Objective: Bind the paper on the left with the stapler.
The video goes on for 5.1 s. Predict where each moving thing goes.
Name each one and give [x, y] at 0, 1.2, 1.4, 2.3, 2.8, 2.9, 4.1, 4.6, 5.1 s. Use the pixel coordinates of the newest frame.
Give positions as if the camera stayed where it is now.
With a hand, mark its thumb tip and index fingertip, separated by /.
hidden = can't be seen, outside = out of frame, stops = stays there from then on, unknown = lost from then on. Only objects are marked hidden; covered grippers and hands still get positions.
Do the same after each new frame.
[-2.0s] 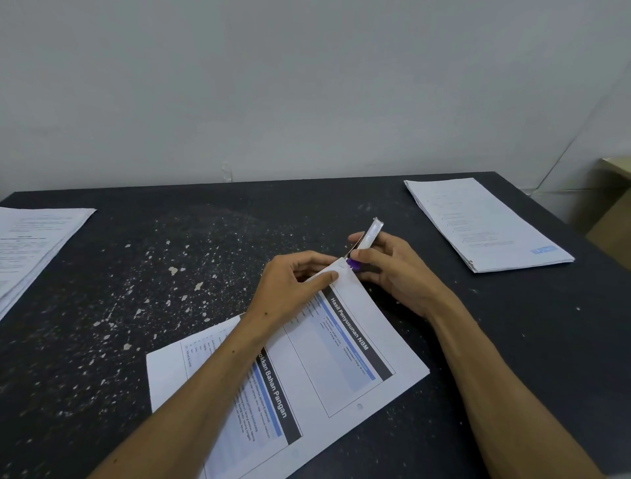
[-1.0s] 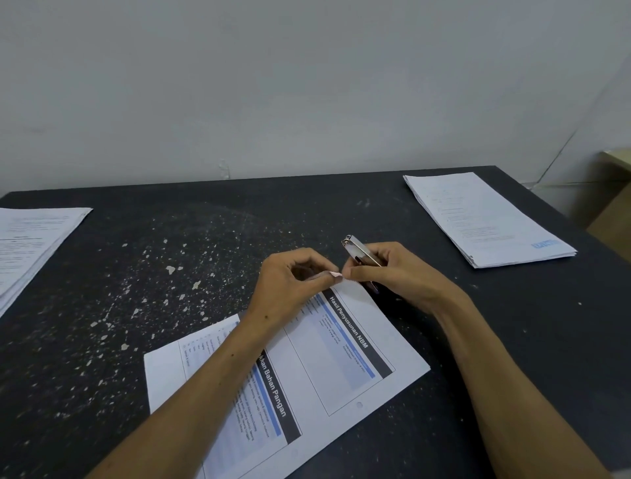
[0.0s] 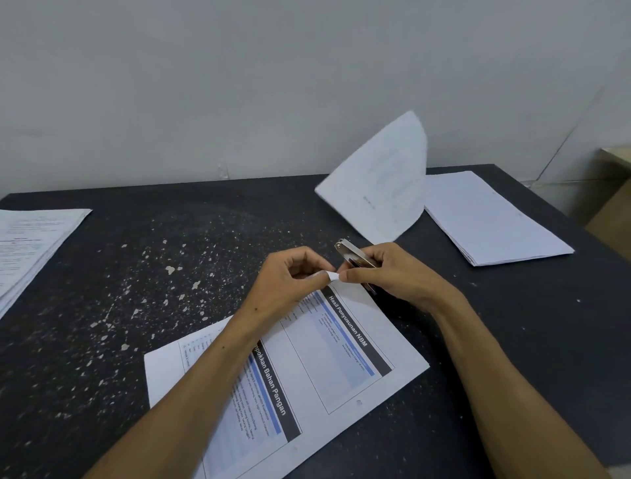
silver and purple stapler: [355, 258] [357, 254] [356, 257] [350, 258] [354, 254] [354, 254] [401, 290] [408, 284] [408, 284]
paper set with blue tables and dark headings: [291, 375] [290, 374] [290, 375] [289, 374] [290, 374] [290, 374] [287, 370] [289, 364] [288, 360]
white document with faint print and blue logo: [381, 182] [381, 182] [381, 182] [381, 182] [381, 182] [381, 182] [381, 182] [381, 182] [349, 193]
left hand: [331, 277]/[330, 271] [335, 277]/[332, 271] [334, 280]/[333, 275] [331, 271]/[334, 266] [330, 265]/[336, 265] [331, 264]/[335, 267] [328, 261]/[335, 257] stops
right hand: [342, 273]/[343, 281] [339, 275]/[345, 275] [339, 277]/[345, 278] [340, 270]/[337, 269] [341, 264]/[336, 263] [341, 263]/[336, 264] [371, 277]/[384, 274] [334, 226]/[349, 209] [333, 224]/[341, 222]

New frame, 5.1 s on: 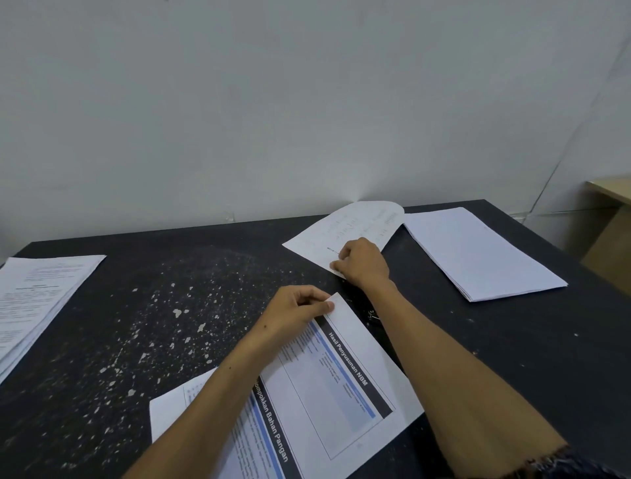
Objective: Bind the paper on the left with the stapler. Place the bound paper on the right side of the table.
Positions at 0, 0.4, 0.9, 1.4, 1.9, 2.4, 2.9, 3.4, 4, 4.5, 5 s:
paper set with blue tables and dark headings: [290, 403] [285, 399] [307, 346] [415, 291] [438, 309] [448, 276] [450, 261] [458, 258] [446, 256] stops
white document with faint print and blue logo: [345, 235] [345, 231] [401, 213] [503, 181] [488, 227] [533, 262] hidden hidden hidden hidden hidden
left hand: [332, 301]/[334, 301] [321, 296]/[323, 296] [314, 242]/[318, 249] [386, 229]/[389, 231] [412, 247]/[414, 246] [411, 228]/[415, 228] [414, 203]/[416, 204] [451, 253]/[434, 245] [489, 293]/[439, 246] [485, 302]/[444, 256] [457, 290]/[437, 248]
right hand: [332, 263]/[340, 260] [340, 260]/[344, 258] [389, 241]/[393, 244] [489, 251]/[478, 249] [533, 250]/[562, 254] [549, 240]/[557, 254] [509, 243]/[509, 255] [515, 236]/[511, 238] [490, 245]/[504, 232] [492, 255]/[498, 238] [489, 256]/[490, 242]

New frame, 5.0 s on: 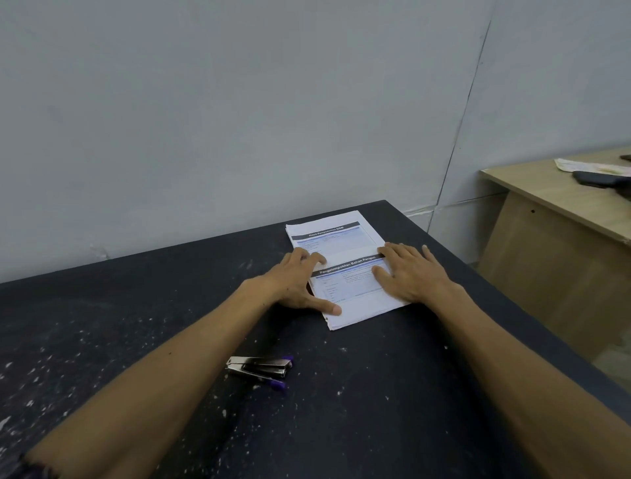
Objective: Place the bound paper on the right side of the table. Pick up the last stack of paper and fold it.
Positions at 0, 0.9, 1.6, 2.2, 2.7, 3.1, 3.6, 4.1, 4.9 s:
paper set with blue tables and dark headings: [348, 265] [339, 261] [279, 297] stops
paper stack with plain black text: hidden hidden outside outside outside outside outside [28, 374] [96, 250]
left hand: [338, 311]/[324, 263] [327, 283]/[305, 235] [143, 304]/[148, 307] outside outside outside outside [13, 446]/[24, 411] outside
right hand: [375, 265]/[381, 248] [345, 238]/[354, 219] [185, 266]/[187, 258] outside outside outside outside [38, 364]/[28, 362] [119, 262]/[96, 234]

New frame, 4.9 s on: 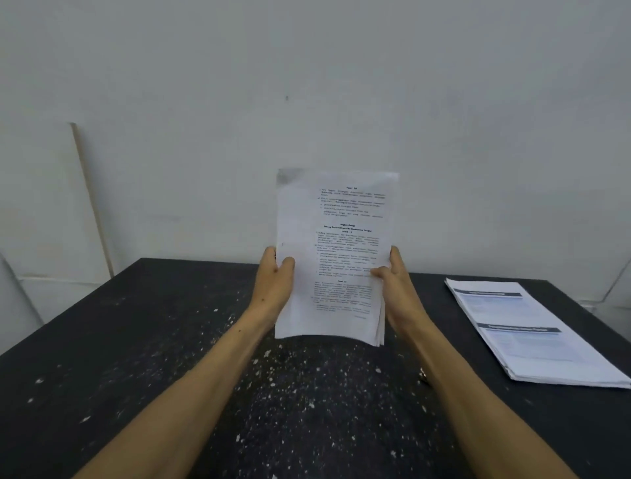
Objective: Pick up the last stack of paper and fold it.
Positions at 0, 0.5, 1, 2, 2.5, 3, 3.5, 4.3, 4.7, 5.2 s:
paper stack with plain black text: [333, 257] [340, 269] [340, 269] [337, 276] [340, 281] [336, 278] [334, 283] [336, 280] [325, 273] [318, 294]
left hand: [287, 260]/[290, 260] [304, 236]/[298, 239] [289, 181]/[302, 202] [290, 180]/[292, 203] [328, 235]/[291, 242] [298, 200]/[309, 184] [301, 199]/[307, 198] [300, 198]/[313, 206] [310, 195]/[316, 203] [358, 226]/[352, 240]
right hand: [375, 269]/[367, 248] [382, 241]/[385, 241] [399, 194]/[390, 203] [388, 181]/[382, 207] [392, 217]/[378, 243] [386, 201]/[375, 178] [383, 201]/[372, 201] [393, 207]/[387, 217] [401, 223]/[400, 227] [361, 213]/[359, 221]

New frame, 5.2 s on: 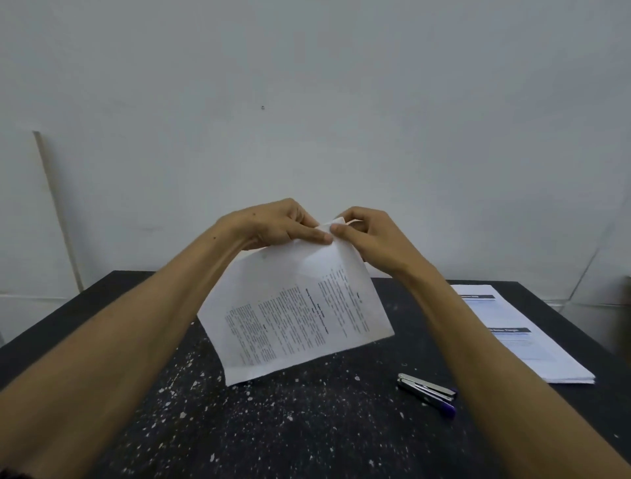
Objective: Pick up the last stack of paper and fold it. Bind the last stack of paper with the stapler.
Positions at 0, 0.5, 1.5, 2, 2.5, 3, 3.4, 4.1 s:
silver and purple stapler: [427, 393] [427, 393] [427, 393] [427, 393] [427, 393] [421, 393] [416, 394] [382, 329]
paper stack with plain black text: [296, 304] [309, 336] [283, 394] [282, 396] [281, 398] stops
left hand: [332, 236]/[327, 249] [279, 300]/[272, 302] [369, 461]/[351, 360] [369, 458]/[356, 377] [373, 452]/[359, 386] [339, 342]/[341, 341] [342, 345]/[344, 337] [346, 341]/[347, 335]
right hand: [335, 223]/[333, 231] [375, 252]/[373, 258] [355, 334]/[349, 331] [357, 338]/[347, 335] [360, 337]/[347, 337] [356, 336]/[350, 334] [397, 392]/[409, 371] [392, 309]/[386, 326]

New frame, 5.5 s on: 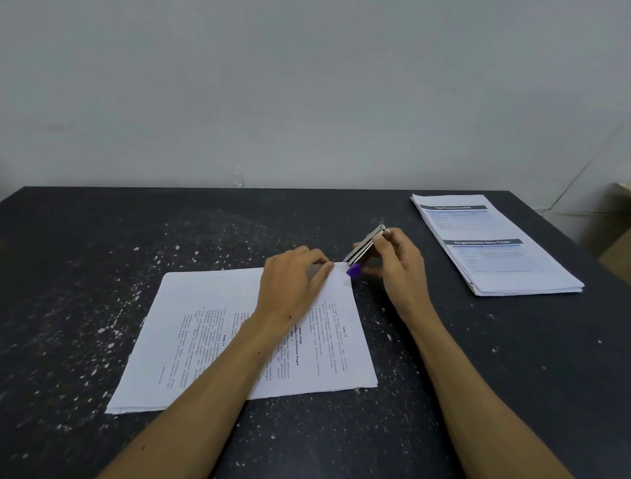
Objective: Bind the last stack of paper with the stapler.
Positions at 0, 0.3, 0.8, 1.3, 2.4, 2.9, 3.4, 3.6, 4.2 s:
silver and purple stapler: [365, 250] [367, 252] [366, 251] [381, 248] [361, 260] [360, 252] stops
left hand: [332, 262]/[327, 257] [334, 263]/[328, 259] [335, 264]/[329, 259] [333, 265]/[326, 260] [335, 266]/[328, 262] [352, 275]/[336, 257] [350, 273]/[335, 258] [349, 277]/[335, 260] [335, 271]/[334, 255]
right hand: [377, 237]/[369, 242] [383, 240]/[369, 242] [380, 237]/[370, 241] [386, 222]/[391, 243] [364, 234]/[373, 246] [352, 223]/[365, 236] [348, 271]/[346, 253] [348, 273]/[347, 256] [352, 266]/[349, 250]

